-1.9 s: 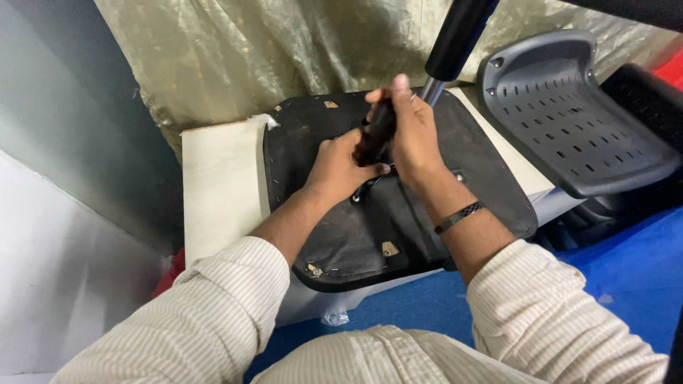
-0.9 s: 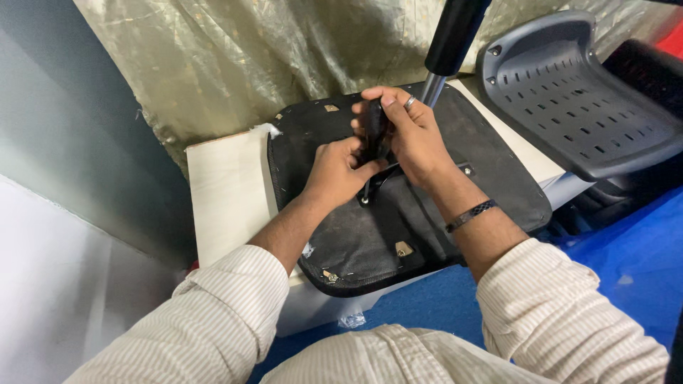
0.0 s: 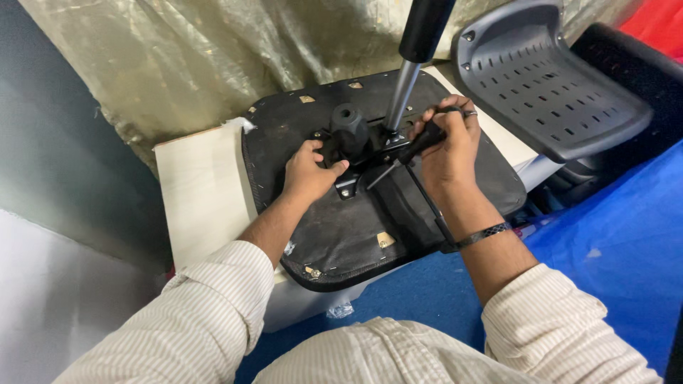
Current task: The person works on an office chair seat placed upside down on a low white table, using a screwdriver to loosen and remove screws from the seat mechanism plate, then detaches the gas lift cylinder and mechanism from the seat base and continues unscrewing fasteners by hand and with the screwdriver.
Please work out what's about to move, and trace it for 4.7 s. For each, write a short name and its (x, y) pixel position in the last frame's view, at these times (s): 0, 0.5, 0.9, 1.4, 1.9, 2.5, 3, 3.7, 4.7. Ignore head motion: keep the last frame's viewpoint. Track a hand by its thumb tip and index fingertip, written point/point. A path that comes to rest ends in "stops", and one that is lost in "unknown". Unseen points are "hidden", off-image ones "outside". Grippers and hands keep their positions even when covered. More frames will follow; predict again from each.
black-handled screwdriver: (412, 150) (421, 153) (417, 148) (371, 137) (368, 135) (355, 132) (349, 135) (350, 133) (359, 132)
left hand: (345, 165)/(318, 146) (371, 143)/(344, 108) (366, 138)/(341, 105) (329, 182)/(339, 165) (341, 191)/(344, 178) (361, 144)/(352, 138) (366, 148)/(352, 143) (355, 155)/(347, 136) (364, 150)/(353, 141)
right hand: (439, 118)/(446, 105) (437, 124)/(448, 111) (429, 122)/(441, 110) (374, 111)/(387, 92) (367, 112)/(381, 90) (352, 109)/(348, 82) (349, 116)/(332, 89) (350, 102)/(361, 99) (386, 131)/(362, 121)

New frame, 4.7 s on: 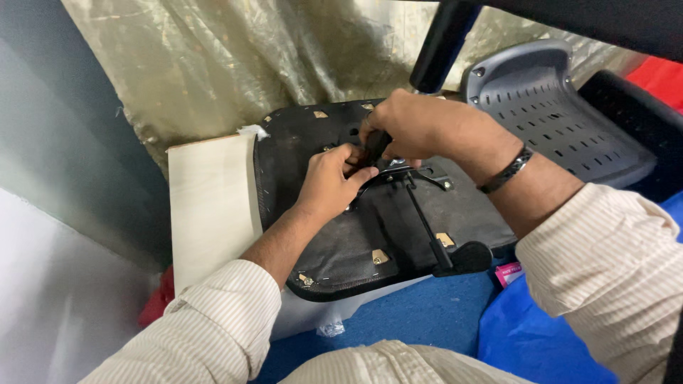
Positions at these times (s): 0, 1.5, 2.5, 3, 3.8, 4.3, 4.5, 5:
black-handled screwdriver: (370, 154) (354, 153) (365, 160) (365, 157) (350, 162) (358, 156) (362, 160) (354, 171)
left hand: (374, 172)/(364, 162) (371, 178)/(363, 159) (376, 174)/(356, 160) (369, 177)/(361, 167) (362, 181)/(356, 172) (374, 172)/(352, 158) (366, 182)/(346, 167) (350, 199)/(355, 193)
right hand: (397, 156)/(375, 144) (353, 177)/(347, 148) (361, 149)/(378, 144) (379, 166)/(368, 156) (362, 171)/(357, 159) (330, 131)/(365, 139) (348, 139)/(373, 152) (366, 170)/(353, 165)

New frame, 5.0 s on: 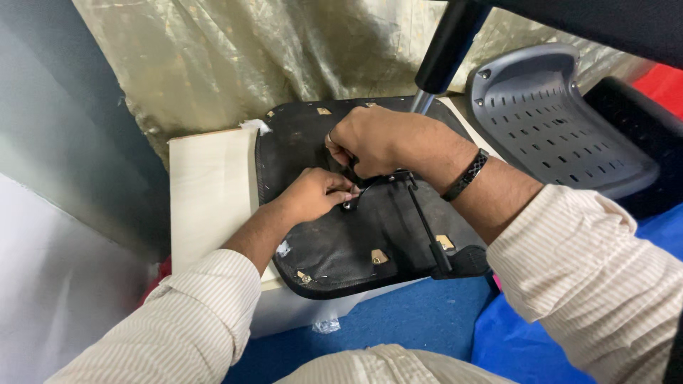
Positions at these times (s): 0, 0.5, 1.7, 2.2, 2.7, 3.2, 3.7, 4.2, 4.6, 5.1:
black-handled screwdriver: (354, 169) (362, 156) (351, 156) (350, 164) (358, 160) (354, 154) (359, 154) (361, 155) (357, 153) (359, 159)
left hand: (348, 196)/(354, 191) (355, 196)/(351, 190) (355, 187)/(359, 178) (356, 188)/(348, 184) (357, 187)/(353, 181) (369, 173)/(350, 169) (367, 175)/(369, 164) (373, 176)/(363, 158) (364, 176)/(367, 168) (371, 179)/(361, 164)
right hand: (366, 168)/(353, 163) (363, 83)/(367, 122) (352, 156)/(344, 136) (361, 158)/(343, 159) (357, 150)/(357, 142) (368, 166)/(350, 147) (373, 162)/(363, 147) (347, 147)/(371, 134) (364, 160)/(357, 144) (343, 147)/(369, 136)

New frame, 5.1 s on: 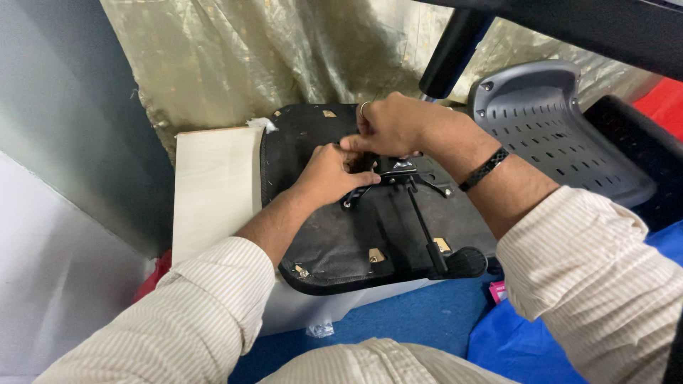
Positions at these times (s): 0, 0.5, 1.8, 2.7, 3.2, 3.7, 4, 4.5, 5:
black-handled screwdriver: (364, 160) (364, 159) (364, 156) (368, 152) (369, 156) (376, 154) (375, 163) (381, 165) (371, 171)
left hand: (376, 179)/(366, 165) (375, 180)/(367, 170) (373, 173)/(363, 159) (377, 176)/(353, 159) (377, 175)/(363, 164) (377, 172)/(365, 159) (360, 166)/(354, 162) (372, 166)/(348, 143) (364, 169)/(348, 148)
right hand: (349, 147)/(375, 137) (379, 174)/(366, 151) (346, 127)/(373, 140) (362, 147)/(364, 121) (375, 144)/(372, 116) (385, 132)/(378, 115) (372, 130)/(385, 140) (375, 140)/(408, 162) (386, 165)/(377, 162)

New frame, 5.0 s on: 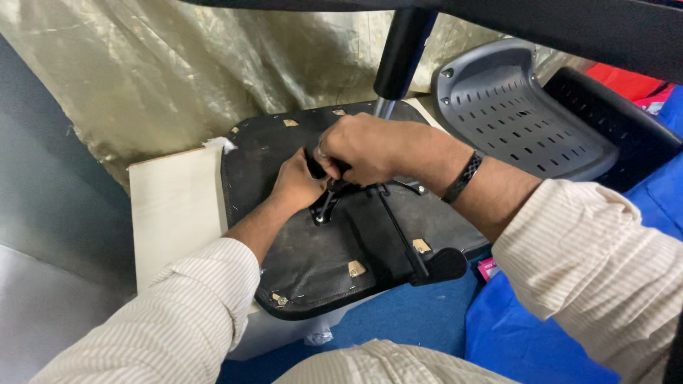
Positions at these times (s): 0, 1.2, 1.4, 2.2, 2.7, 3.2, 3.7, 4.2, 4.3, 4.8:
black-handled screwdriver: (336, 181) (338, 179) (336, 181) (342, 164) (338, 157) (346, 164) (318, 161) (307, 158) (309, 159) (367, 173)
left hand: (333, 179)/(315, 160) (321, 204)/(326, 199) (325, 204)/(324, 198) (333, 191)/(333, 180) (334, 186)/(329, 186) (340, 182)/(335, 172) (341, 133)/(331, 132) (328, 137)/(293, 129) (333, 147)/(298, 135) (324, 218)/(327, 231)
right hand: (350, 174)/(341, 172) (342, 189)/(341, 172) (346, 188)/(337, 180) (359, 94)/(365, 131) (341, 126)/(352, 121) (357, 140)/(347, 118) (361, 148)/(354, 128) (354, 154)/(348, 152) (341, 139)/(345, 120) (373, 155)/(390, 148)

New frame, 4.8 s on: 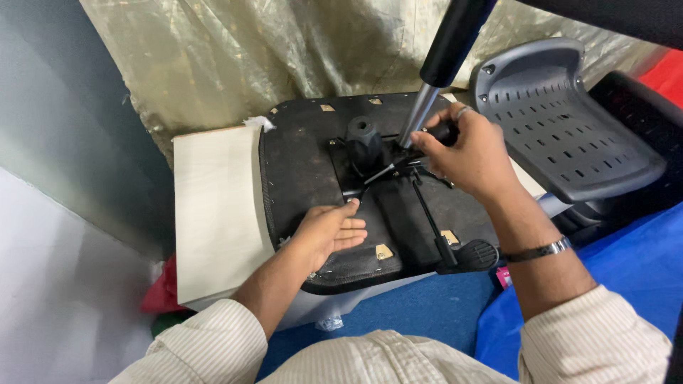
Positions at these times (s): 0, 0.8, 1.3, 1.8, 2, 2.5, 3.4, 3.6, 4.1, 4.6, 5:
black-handled screwdriver: (408, 157) (403, 220) (402, 225) (405, 221) (408, 222) (414, 220) (382, 153) (383, 153) (385, 153) (384, 159) (373, 154)
left hand: (355, 200)/(355, 214) (332, 187)/(333, 179) (335, 165)/(328, 151) (375, 161)/(347, 101) (376, 159)/(360, 112) (370, 161)/(347, 122) (346, 198)/(357, 190) (347, 199)/(356, 191) (343, 195)/(356, 188) (339, 199)/(356, 190) (355, 205)/(361, 188)
right hand: (416, 139)/(434, 134) (409, 224)/(414, 221) (401, 234)/(411, 220) (409, 235)/(420, 220) (409, 235)/(420, 219) (424, 237)/(433, 219) (376, 141)/(399, 114) (378, 135)/(405, 112) (382, 131)/(408, 114) (382, 144)/(406, 134) (381, 156)/(375, 134)

